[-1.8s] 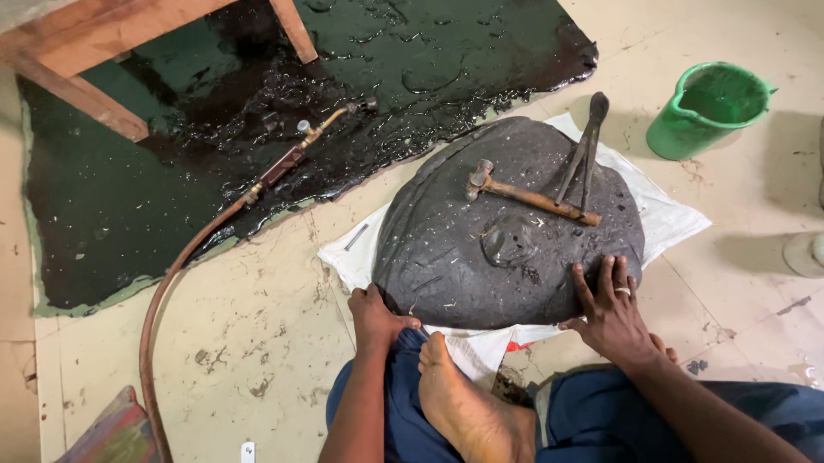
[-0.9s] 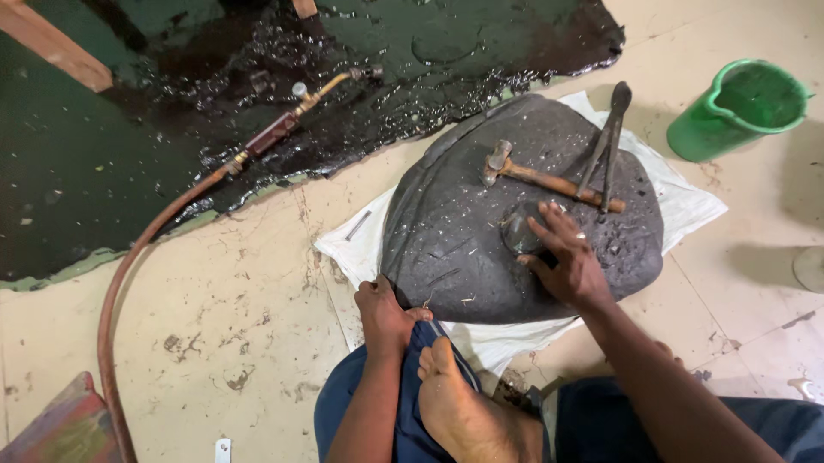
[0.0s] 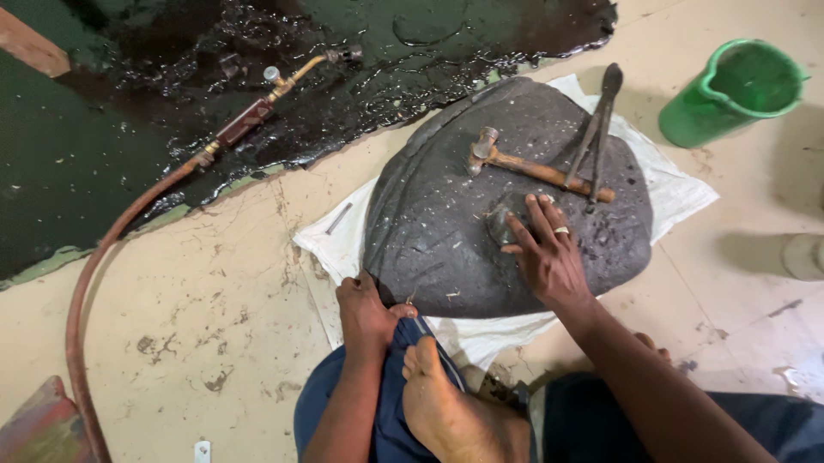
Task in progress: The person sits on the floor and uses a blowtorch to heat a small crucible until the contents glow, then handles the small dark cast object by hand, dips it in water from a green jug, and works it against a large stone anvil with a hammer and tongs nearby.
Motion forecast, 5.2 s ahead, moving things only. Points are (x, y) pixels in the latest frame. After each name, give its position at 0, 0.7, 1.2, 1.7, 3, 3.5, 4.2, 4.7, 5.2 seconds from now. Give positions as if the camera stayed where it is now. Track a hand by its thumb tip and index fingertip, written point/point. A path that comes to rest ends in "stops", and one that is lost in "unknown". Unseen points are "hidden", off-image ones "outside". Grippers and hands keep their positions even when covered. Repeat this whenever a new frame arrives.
small dark rounded lump: (515, 223) (510, 217) (510, 214) (510, 220) hidden (555, 311) (549, 383) (537, 372) (532, 366)
left hand: (418, 312)/(363, 276) (417, 310)/(361, 271) (416, 310)/(358, 270) (415, 307)/(359, 270) (411, 311)/(365, 278) (400, 279)/(371, 260) (512, 349)/(555, 389) (500, 344)/(546, 380) (569, 387)/(548, 399)
right hand: (505, 248)/(511, 216) (510, 237)/(514, 216) (505, 223)/(514, 211) (504, 214)/(508, 208) (473, 198)/(476, 158) (550, 308)/(560, 284) (586, 341)/(550, 335) (583, 299)/(538, 304) (542, 289)/(529, 307)

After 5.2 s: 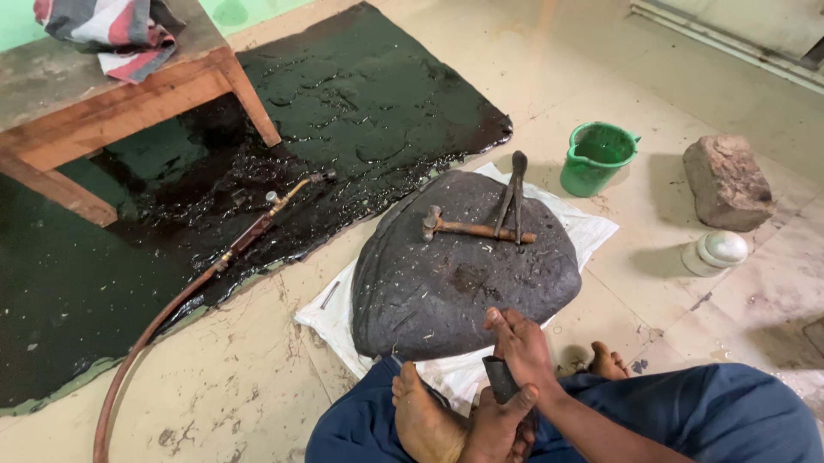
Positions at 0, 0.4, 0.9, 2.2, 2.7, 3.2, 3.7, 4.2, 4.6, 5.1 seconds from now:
small dark rounded lump: (503, 382) (494, 370) (517, 402) (524, 367) (517, 363) (521, 362) (488, 391) (491, 380) (488, 386) (492, 392)
left hand: (530, 386)/(524, 411) (528, 382)/(486, 363) (488, 376)/(499, 401) (535, 399)/(516, 348) (537, 402)/(510, 342) (539, 408)/(518, 381) (499, 374)/(491, 367) (495, 363)/(488, 358) (477, 346)/(490, 341) (495, 360)/(497, 355)
right hand: (492, 313)/(490, 334) (532, 332)/(517, 350) (530, 417)/(515, 385) (529, 362)/(527, 336) (507, 375)/(516, 331) (519, 365)/(514, 328) (499, 393)/(478, 373) (477, 396)/(474, 356) (508, 426)/(491, 383) (520, 425)/(487, 388)

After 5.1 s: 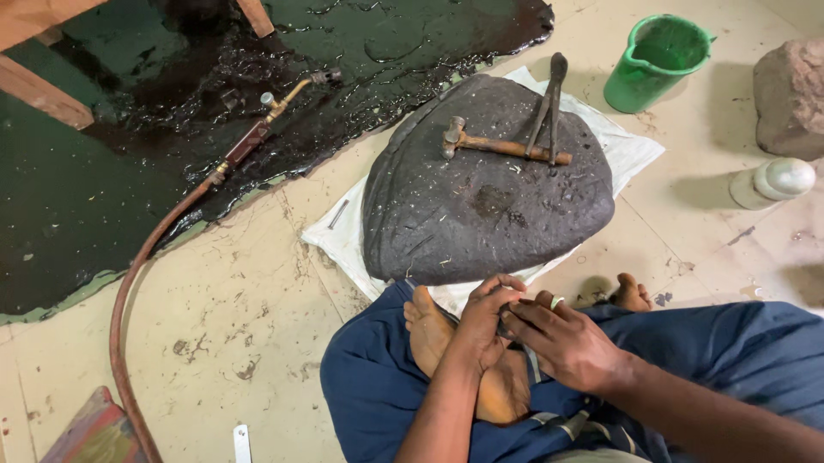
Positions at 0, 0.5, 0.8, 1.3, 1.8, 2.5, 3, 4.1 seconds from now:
small dark rounded lump: (511, 322) (505, 310) (499, 312) (491, 306) (497, 320) (498, 332) (503, 343) (517, 304)
left hand: (516, 290)/(519, 285) (507, 286)/(488, 245) (511, 287)/(503, 254) (470, 264)/(471, 246) (447, 266)/(496, 282) (447, 276)/(485, 250) (465, 288)/(479, 252) (469, 274)/(525, 264)
right hand: (538, 354)/(507, 318) (531, 320)/(521, 306) (518, 328)/(501, 322) (490, 319)/(495, 294) (532, 339)/(527, 313) (506, 387)/(487, 280) (505, 389)/(492, 302) (518, 332)/(537, 265)

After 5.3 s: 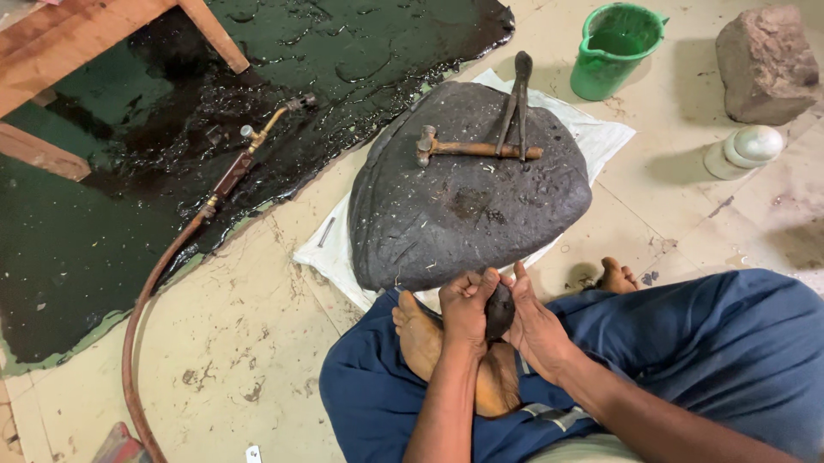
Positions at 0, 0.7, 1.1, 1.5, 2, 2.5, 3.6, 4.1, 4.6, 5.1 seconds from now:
small dark rounded lump: (498, 309) (497, 313) (499, 299) (531, 292) (510, 299) (503, 290) (504, 313) (511, 313) (507, 302) (504, 307)
left hand: (496, 271)/(492, 290) (482, 264)/(489, 289) (453, 270)/(494, 256) (474, 278)/(476, 247) (538, 304)/(522, 276) (506, 284)/(502, 272) (472, 264)/(511, 255) (481, 269)/(520, 274) (463, 262)/(510, 250) (489, 269)/(510, 283)
right hand: (526, 281)/(516, 264) (506, 307)/(494, 290) (492, 318)/(500, 273) (519, 295)/(519, 278) (503, 299)/(497, 290) (486, 289)/(484, 290) (513, 334)/(510, 292) (501, 335)/(502, 276) (504, 320)/(510, 280) (496, 330)/(500, 296)

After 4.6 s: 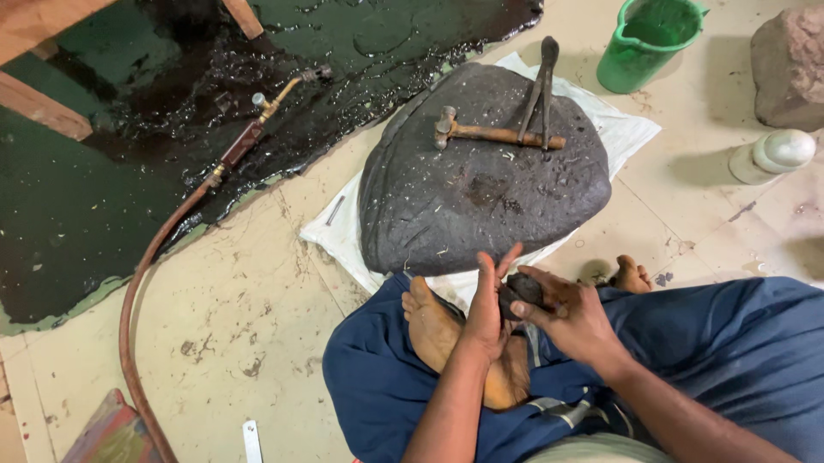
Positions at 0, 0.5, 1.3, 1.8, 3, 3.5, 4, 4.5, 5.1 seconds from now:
small dark rounded lump: (520, 295) (516, 299) (514, 297) (500, 310) (508, 299) (523, 309) (524, 288) (521, 310) (513, 305)
left hand: (479, 251)/(525, 242) (505, 260)/(524, 275) (498, 256)/(531, 266) (484, 261)/(511, 279) (494, 271)/(519, 248) (515, 272)/(527, 258) (486, 268)/(501, 240) (501, 260)/(537, 251) (486, 258)/(496, 234)
right hand: (516, 312)/(523, 273) (506, 322)/(512, 287) (522, 323)/(516, 284) (509, 310)/(498, 293) (505, 326)/(512, 268) (524, 329)/(520, 276) (536, 312)/(535, 274) (542, 308)/(522, 283) (515, 324)/(510, 279)

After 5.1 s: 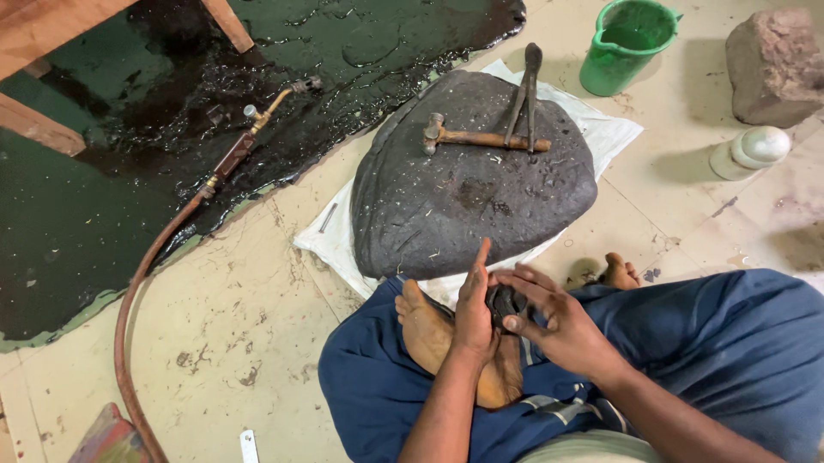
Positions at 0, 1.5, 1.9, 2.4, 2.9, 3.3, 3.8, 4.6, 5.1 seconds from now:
small dark rounded lump: (505, 305) (511, 313) (507, 317) (504, 305) (509, 316) (500, 319) (498, 321) (507, 308) (503, 305)
left hand: (476, 260)/(486, 236) (478, 267)/(537, 267) (477, 269)/(536, 277) (481, 272)/(512, 280) (526, 295)/(531, 310) (498, 280)/(508, 307) (496, 279)/(500, 309) (471, 262)/(529, 266) (499, 279)/(506, 257)
right hand: (506, 324)/(501, 279) (510, 322)/(501, 294) (499, 312)/(494, 295) (513, 312)/(516, 283) (523, 320)/(510, 312) (511, 318)/(505, 320) (510, 317)/(499, 320) (518, 316)/(511, 286) (497, 311)/(495, 279)

